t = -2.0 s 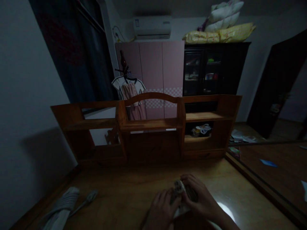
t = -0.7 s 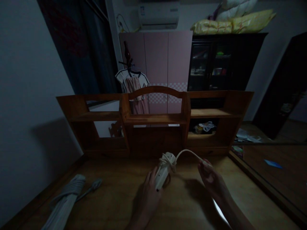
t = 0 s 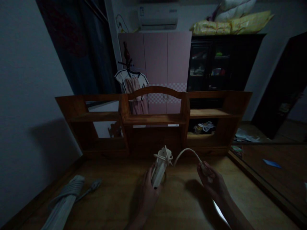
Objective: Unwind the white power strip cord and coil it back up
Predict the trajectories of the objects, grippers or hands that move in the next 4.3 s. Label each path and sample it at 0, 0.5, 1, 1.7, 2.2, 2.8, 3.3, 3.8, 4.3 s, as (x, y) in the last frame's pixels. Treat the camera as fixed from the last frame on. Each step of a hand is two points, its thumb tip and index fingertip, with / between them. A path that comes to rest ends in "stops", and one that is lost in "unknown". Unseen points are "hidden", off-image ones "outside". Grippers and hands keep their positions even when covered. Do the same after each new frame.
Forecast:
white power strip with cord: (161, 167) (161, 169) (159, 168) (161, 168) (166, 171) (167, 172) (165, 170) (168, 172) (176, 178)
left hand: (157, 183)/(153, 166) (158, 184)/(153, 167) (157, 182)/(151, 168) (159, 183)/(152, 167) (160, 188)/(155, 169) (161, 188)/(156, 170) (160, 185)/(155, 168) (160, 190)/(157, 169) (162, 197)/(163, 174)
right hand: (206, 167)/(206, 164) (208, 167)/(208, 166) (197, 168)/(197, 158) (198, 168)/(198, 160) (206, 167)/(204, 159) (188, 187)/(181, 179) (183, 188)/(186, 194) (194, 175)/(195, 177) (192, 178)/(189, 175)

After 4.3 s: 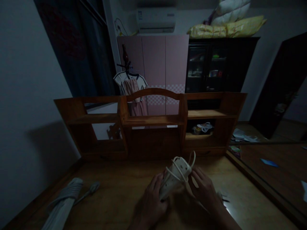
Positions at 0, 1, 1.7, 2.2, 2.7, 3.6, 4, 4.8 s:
white power strip with cord: (175, 179) (173, 177) (172, 178) (166, 171) (153, 166) (183, 189) (170, 176) (177, 184)
left hand: (161, 197)/(161, 175) (160, 197)/(165, 172) (164, 195)/(162, 173) (160, 188)/(159, 168) (154, 177)/(146, 168) (170, 208)/(171, 181) (161, 195)/(159, 173) (168, 208)/(170, 182)
right hand: (191, 178)/(187, 175) (202, 169)/(199, 164) unknown

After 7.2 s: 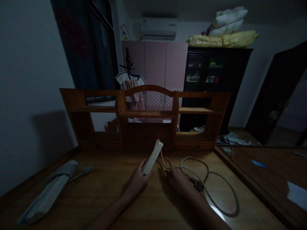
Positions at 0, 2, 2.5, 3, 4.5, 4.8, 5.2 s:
white power strip with cord: (153, 158) (171, 181) (172, 181) (173, 184) (178, 201) stops
left hand: (152, 171)/(149, 159) (155, 191)/(164, 169) (156, 192)/(165, 167) (159, 192)/(165, 169) (161, 199)/(171, 181) (161, 200)/(171, 183) (161, 201)/(169, 187)
right hand: (168, 172)/(167, 160) (175, 175)/(172, 162) (175, 176)/(173, 162) unknown

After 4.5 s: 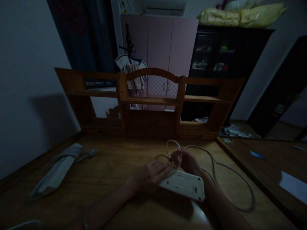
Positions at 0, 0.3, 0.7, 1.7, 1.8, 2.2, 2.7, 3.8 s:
left hand: (164, 181)/(174, 166) (164, 182)/(175, 168) (164, 183)/(172, 172) (163, 182)/(174, 170) (163, 182)/(174, 171) (163, 182)/(174, 170) (163, 181)/(174, 171) (163, 182)/(170, 173)
right hand: (179, 148)/(181, 162) (180, 148)/(181, 162) (179, 148)/(180, 163) (180, 147)/(180, 160) (180, 146)/(178, 158) (180, 146)/(176, 156) (180, 148)/(177, 157) (181, 148)/(178, 154)

